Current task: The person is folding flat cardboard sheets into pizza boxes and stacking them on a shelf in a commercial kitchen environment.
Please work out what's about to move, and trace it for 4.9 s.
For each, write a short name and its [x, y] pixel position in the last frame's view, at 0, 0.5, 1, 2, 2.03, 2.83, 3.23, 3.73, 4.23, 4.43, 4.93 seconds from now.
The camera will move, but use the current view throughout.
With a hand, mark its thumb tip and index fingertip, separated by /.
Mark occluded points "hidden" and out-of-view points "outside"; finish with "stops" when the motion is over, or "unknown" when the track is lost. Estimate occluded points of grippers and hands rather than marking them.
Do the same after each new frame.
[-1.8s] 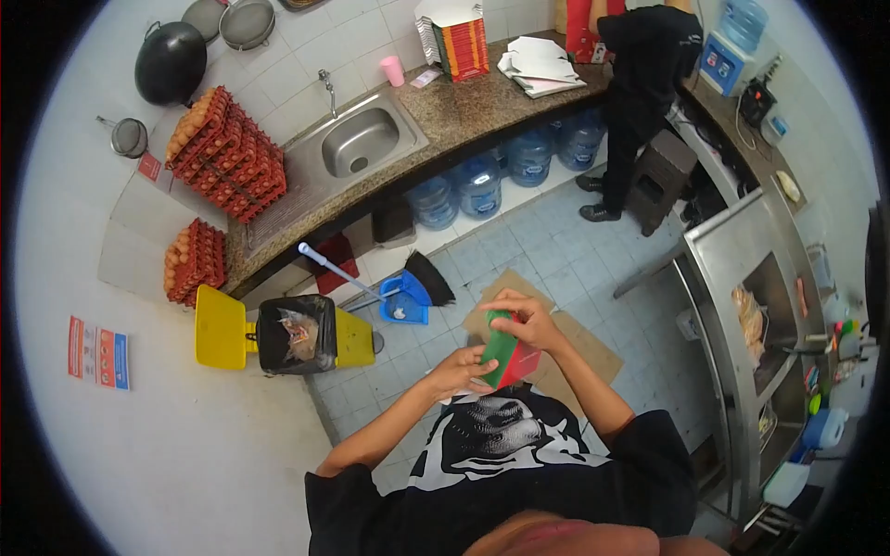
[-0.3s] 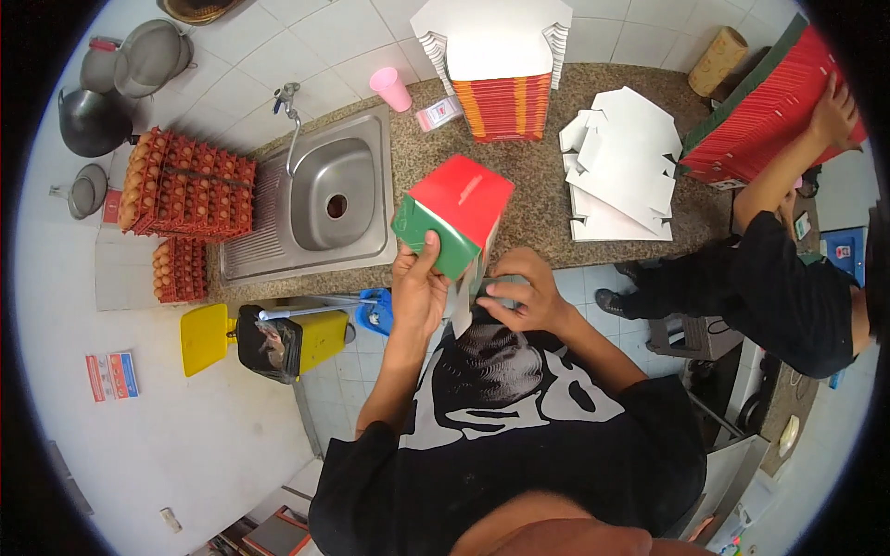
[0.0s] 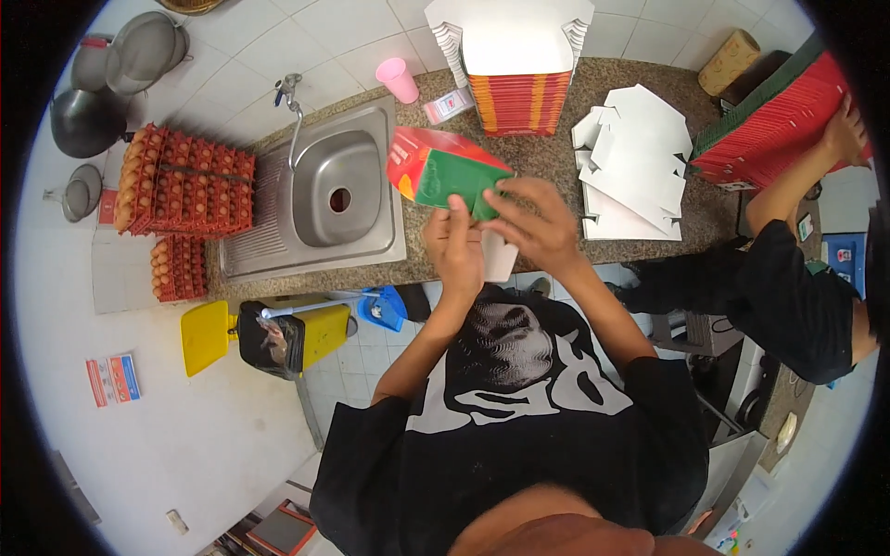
red and green cardboard box: [448, 181] [459, 191] [517, 252] [518, 260] [475, 269] [379, 358] [333, 297] [317, 211] [516, 98] [544, 72] [555, 94]
stack of nested folded boxes: [517, 86] [517, 86] [517, 86] [517, 86] [517, 86] [310, 274] [331, 263] [358, 249] [465, 129] [493, 123] [498, 124]
left hand: [450, 200]/[473, 193] [473, 221]/[496, 215] [438, 265]/[461, 242] [393, 239]/[357, 205] [351, 249]/[324, 224] [291, 346]/[285, 334] [329, 343]/[305, 319] [360, 273]/[346, 270] [507, 177]/[491, 168] [517, 175]/[503, 163] [538, 163]/[519, 156]
right hand: [492, 229]/[491, 197] [500, 225]/[513, 208] [513, 193]/[506, 182] [531, 273]/[526, 262] [487, 276]/[482, 262] [408, 343]/[402, 335] [358, 262]/[356, 249] [347, 177]/[347, 162] [561, 81]/[565, 74] [568, 84]/[570, 77] [589, 79]/[600, 70]

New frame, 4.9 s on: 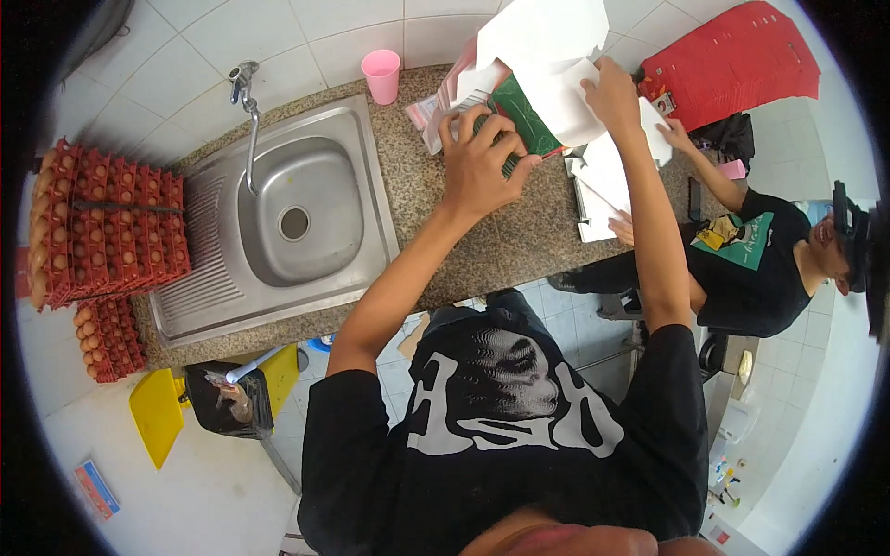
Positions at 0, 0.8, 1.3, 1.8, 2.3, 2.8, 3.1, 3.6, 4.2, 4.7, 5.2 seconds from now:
red and green cardboard box: [551, 95] [557, 139] [558, 132] [566, 159] [576, 142] [583, 141] [580, 144] [573, 142] [584, 147] stops
red and green cardboard box: hidden hidden hidden hidden hidden hidden hidden hidden hidden [624, 183] [628, 225]
stack of nested folded boxes: [494, 125] [516, 170] [508, 178] [531, 179] [555, 194] [549, 190] [548, 192] [543, 189] [542, 187] stops
left hand: [534, 163]/[515, 157] [530, 194]/[515, 176] [529, 196]/[505, 154] [528, 211]/[517, 177] [513, 110]/[494, 118] [498, 90]/[479, 98] [501, 94]/[482, 100] [505, 94]/[485, 96] [503, 93]/[486, 97] [472, 180]/[471, 187] [503, 292]/[500, 290]
right hand: [584, 79]/[595, 70] [546, 187]/[556, 172] [522, 151]/[531, 140] [523, 186]/[529, 178] [601, 111]/[589, 118] [591, 121]/[583, 126] [594, 124]/[586, 129] [594, 121]/[586, 129] [568, 248]/[572, 242] [585, 232]/[599, 223] [622, 272]/[623, 267]

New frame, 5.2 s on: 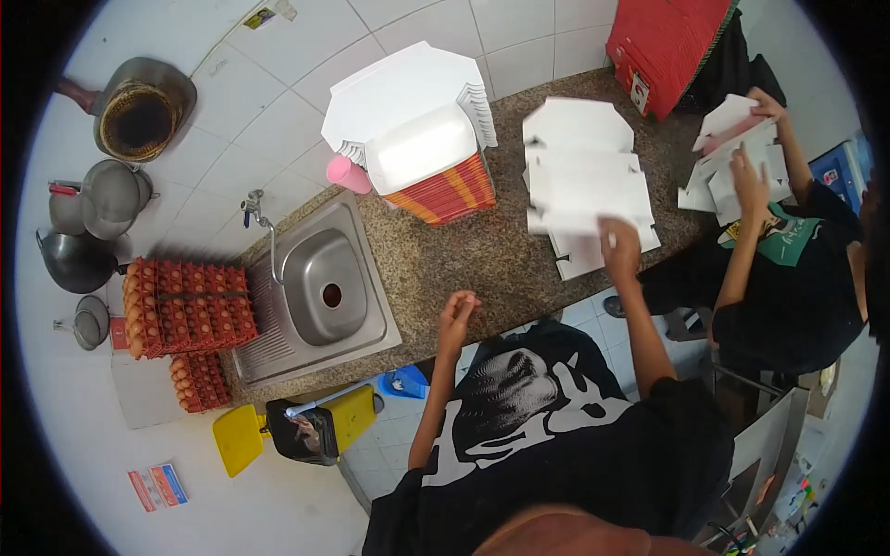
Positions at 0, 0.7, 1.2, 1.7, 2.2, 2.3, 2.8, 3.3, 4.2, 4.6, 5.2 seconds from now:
red and green cardboard box: [584, 174] [559, 225] [537, 209] [605, 266] [568, 270] [582, 286] [593, 265] [590, 374] [590, 370] [575, 377] [549, 400]
left hand: [467, 294]/[472, 292] [529, 228]/[520, 218] [579, 252]/[561, 222] [567, 256]/[571, 236] [576, 280]/[586, 271] [579, 289]/[588, 282] [579, 284]/[592, 290] [565, 339]/[557, 345] [534, 327]/[582, 304] [538, 359]/[545, 352] [548, 366]/[542, 376]
right hand: [603, 227]/[603, 220] [574, 307]/[577, 283] [588, 273]/[594, 242] [608, 327]/[617, 308] [562, 349]/[583, 335] [561, 341]/[586, 331] [562, 328]/[589, 318] [614, 365]/[628, 348] [595, 395]/[625, 390] [591, 398]/[616, 379] [558, 402]/[563, 387]

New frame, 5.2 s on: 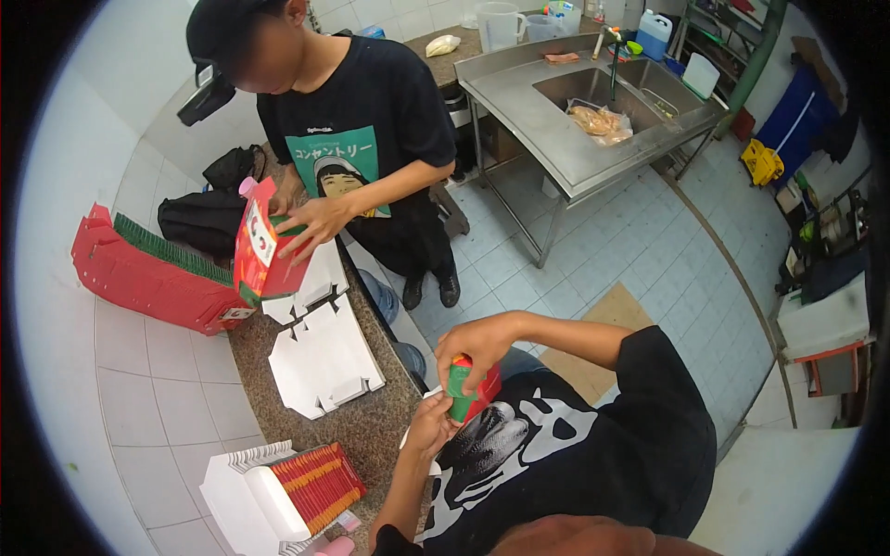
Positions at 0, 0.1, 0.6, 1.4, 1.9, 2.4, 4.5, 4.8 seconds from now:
red and green cardboard box: [469, 389] [458, 377] [450, 384] [365, 354] [351, 392] [389, 374] [364, 405] [308, 444]
stack of nested folded boxes: [314, 488] [314, 488] [314, 488] [314, 488] [314, 488] [314, 488] [314, 488] [322, 506]
left hand: [446, 392]/[459, 395] [436, 389]/[451, 393] [423, 384]/[432, 383] [380, 369]/[392, 361] [340, 398]/[347, 379] [345, 442]/[367, 409] [393, 435]/[323, 445] [324, 526]/[292, 531]
right hand: [458, 387]/[445, 384] [441, 373]/[430, 367] [414, 367]/[410, 365] [414, 374]/[398, 365] [399, 394]/[374, 389] [394, 356]/[380, 334] [355, 409]/[360, 408] [278, 440]/[256, 436]

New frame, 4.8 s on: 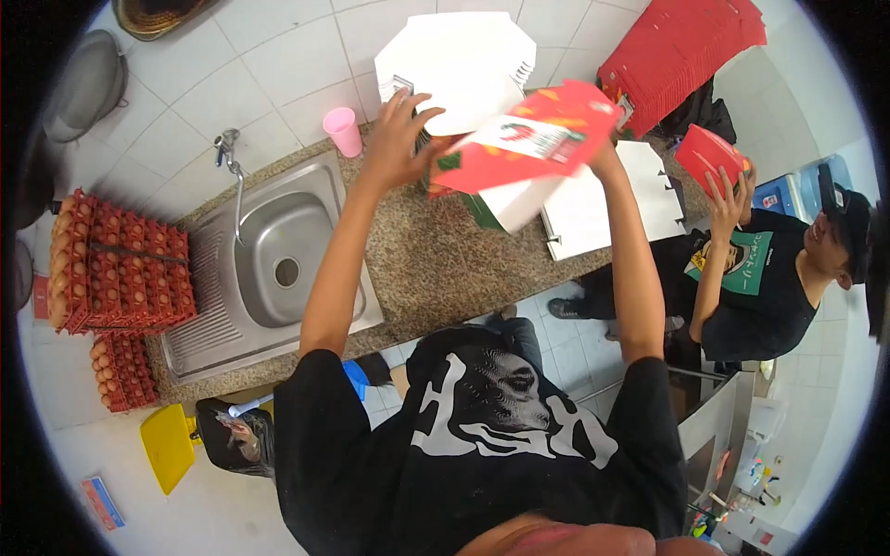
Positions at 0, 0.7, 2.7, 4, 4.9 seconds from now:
red and green cardboard box: [521, 160] [473, 90] [471, 82] [479, 76] [479, 76]
red and green cardboard box: [584, 215] [584, 215] [584, 215] [581, 191] [560, 187]
stack of nested folded boxes: [442, 146] [474, 152] [473, 144] [473, 135] [473, 135]
left hand: [431, 147]/[440, 105] [464, 149]/[446, 142] [416, 69]/[415, 84] [470, 257]/[470, 256] [544, 260]/[532, 224]
right hand: [550, 137]/[551, 109] [529, 90]/[541, 78] [521, 61]/[532, 87] [586, 213]/[588, 211] [565, 275]/[574, 256]

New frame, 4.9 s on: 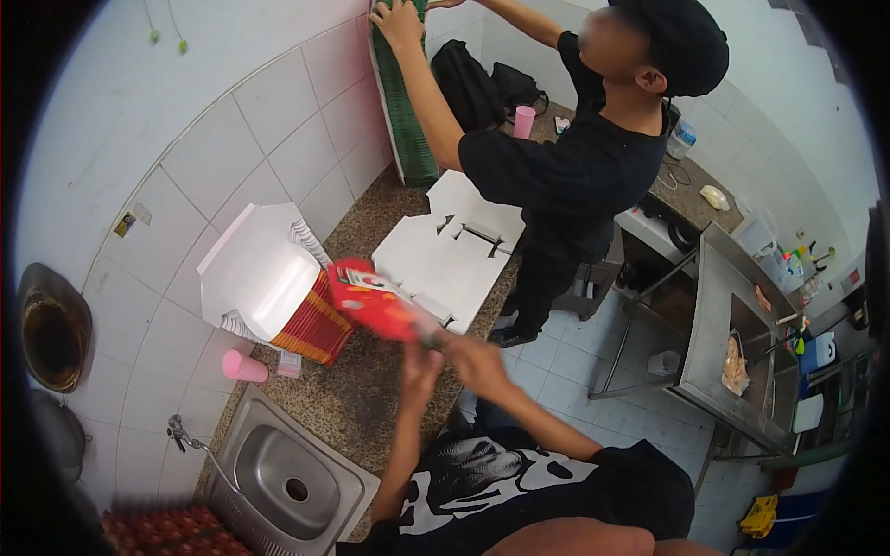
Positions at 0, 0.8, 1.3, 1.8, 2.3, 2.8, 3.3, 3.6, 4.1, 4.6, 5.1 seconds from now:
red and green cardboard box: [389, 306] [404, 316] [404, 340] [438, 324] [466, 400] [451, 407] [450, 353] [449, 359] [479, 414] [498, 409] [515, 404]
left hand: [436, 358]/[409, 337] [446, 330]/[447, 326] [448, 332]/[457, 327] [474, 333]/[487, 335] [454, 382]/[460, 378] [430, 367]/[421, 346] [408, 397]/[406, 372] [419, 398]/[421, 382] [475, 421]/[479, 422] [474, 396]/[477, 408] [481, 392]/[487, 386]
right hand: [461, 353]/[455, 334] [473, 358]/[463, 341] [473, 353]/[467, 330] [487, 348]/[487, 333] [475, 362]/[468, 351] [446, 400]/[443, 373] [513, 334]/[504, 321] [505, 341]/[500, 327] [480, 388]/[468, 375] [496, 382]/[493, 370] [480, 378]/[478, 368]

